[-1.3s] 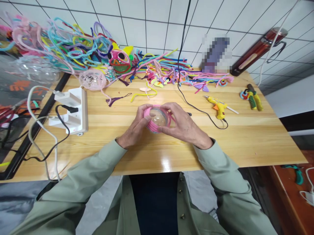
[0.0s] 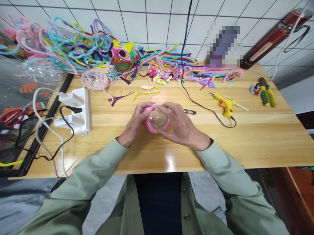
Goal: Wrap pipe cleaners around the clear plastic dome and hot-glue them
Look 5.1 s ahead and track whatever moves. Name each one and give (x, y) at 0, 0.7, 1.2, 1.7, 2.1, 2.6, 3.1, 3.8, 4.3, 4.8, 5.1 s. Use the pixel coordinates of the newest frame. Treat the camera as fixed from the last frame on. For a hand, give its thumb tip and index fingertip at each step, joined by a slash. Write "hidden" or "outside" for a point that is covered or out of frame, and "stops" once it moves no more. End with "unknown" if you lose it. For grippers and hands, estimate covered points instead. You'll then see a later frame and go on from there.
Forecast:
left hand: (149, 110)/(152, 106) (153, 116)/(155, 109) (159, 126)/(160, 106) (160, 131)/(161, 106) (158, 127)/(160, 110) (157, 127)/(160, 109) (159, 125)/(162, 107) (156, 125)/(159, 105) (160, 126)/(159, 104) (155, 118)/(159, 105) (155, 116)/(157, 105)
right hand: (159, 129)/(154, 107) (163, 128)/(154, 113) (163, 129)/(156, 110) (161, 129)/(157, 108) (162, 128)/(156, 108) (165, 124)/(155, 107) (164, 125)/(157, 106) stops

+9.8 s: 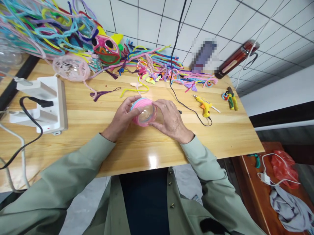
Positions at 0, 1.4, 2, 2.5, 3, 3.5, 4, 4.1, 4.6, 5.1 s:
clear plastic dome wrapped in pink and blue pipe cleaners: (144, 112) (144, 112) (142, 115) (141, 114) (143, 113) (141, 107) (138, 101) (139, 102) (138, 102) (139, 107)
yellow hot glue gun: (205, 106) (205, 106) (205, 106) (205, 106) (205, 106) (205, 106) (205, 106) (205, 105) (219, 90) (199, 86)
left hand: (145, 108)/(142, 98) (145, 107)/(141, 99) (145, 108)/(143, 101) (146, 109)/(145, 97) (147, 113)/(146, 96) (142, 103)/(141, 94) (131, 92)/(134, 92) (132, 92)/(135, 92) (129, 89)/(140, 90) (129, 93)/(141, 96)
right hand: (147, 123)/(149, 102) (151, 119)/(146, 104) (151, 121)/(143, 107) (152, 120)/(143, 108) (154, 120)/(145, 109) (163, 115)/(163, 100) (206, 106)/(209, 111) (199, 106)/(206, 110) (203, 102)/(205, 98) (197, 86)/(185, 90)

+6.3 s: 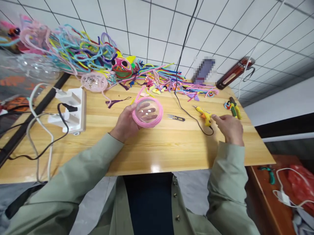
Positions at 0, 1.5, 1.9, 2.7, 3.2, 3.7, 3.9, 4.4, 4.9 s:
clear plastic dome wrapped in pink and blue pipe cleaners: (148, 112) (151, 110) (151, 108) (151, 107) (153, 109) (154, 111) (154, 111) (152, 112) (156, 108)
left hand: (137, 102)/(149, 102) (122, 94)/(147, 98) (129, 98)/(146, 96) (140, 100)/(148, 96) (141, 98)/(150, 99) (143, 98)/(154, 101) (142, 97)/(154, 101) (139, 99)/(153, 105) (148, 107)/(145, 101)

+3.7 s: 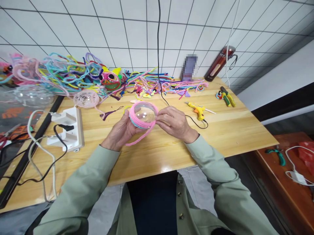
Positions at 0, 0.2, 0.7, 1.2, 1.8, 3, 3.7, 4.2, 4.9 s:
clear plastic dome wrapped in pink and blue pipe cleaners: (144, 116) (143, 116) (144, 117) (146, 112) (146, 116) (144, 121) (135, 111) (138, 112) (138, 114)
yellow hot glue gun: (199, 111) (199, 111) (199, 111) (199, 111) (199, 111) (199, 111) (200, 110) (198, 108) (200, 91)
left hand: (130, 106)/(143, 107) (129, 105)/(144, 106) (129, 107)/(145, 110) (138, 113)/(136, 108) (156, 129)/(139, 107) (149, 123)/(142, 112) (139, 119)/(126, 103) (138, 117)/(130, 104) (138, 115)/(134, 105)
right hand: (155, 121)/(155, 121) (155, 121)/(155, 121) (153, 116)/(156, 120) (155, 112)/(158, 117) (151, 114)/(155, 114) (145, 113)/(143, 111) (197, 112)/(206, 115) (202, 107)/(204, 110) (195, 98)/(197, 96)

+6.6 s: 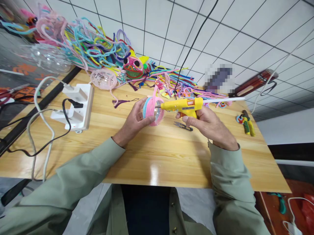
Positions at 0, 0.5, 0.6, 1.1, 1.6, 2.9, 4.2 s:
yellow hot glue gun: (186, 106) (185, 106) (185, 106) (186, 106) (185, 105) (186, 107) (218, 129)
left hand: (156, 117)/(150, 99) (155, 116)/(153, 101) (155, 116)/(152, 101) (156, 117)/(151, 101) (155, 117)/(152, 101) (156, 116)/(154, 103) (160, 125)/(153, 103)
right hand: (179, 117)/(179, 115) (178, 118)/(178, 116) (178, 118)/(178, 116) (180, 117)/(180, 115) (180, 117)/(180, 116) (180, 117)/(181, 116) (214, 127)/(218, 130)

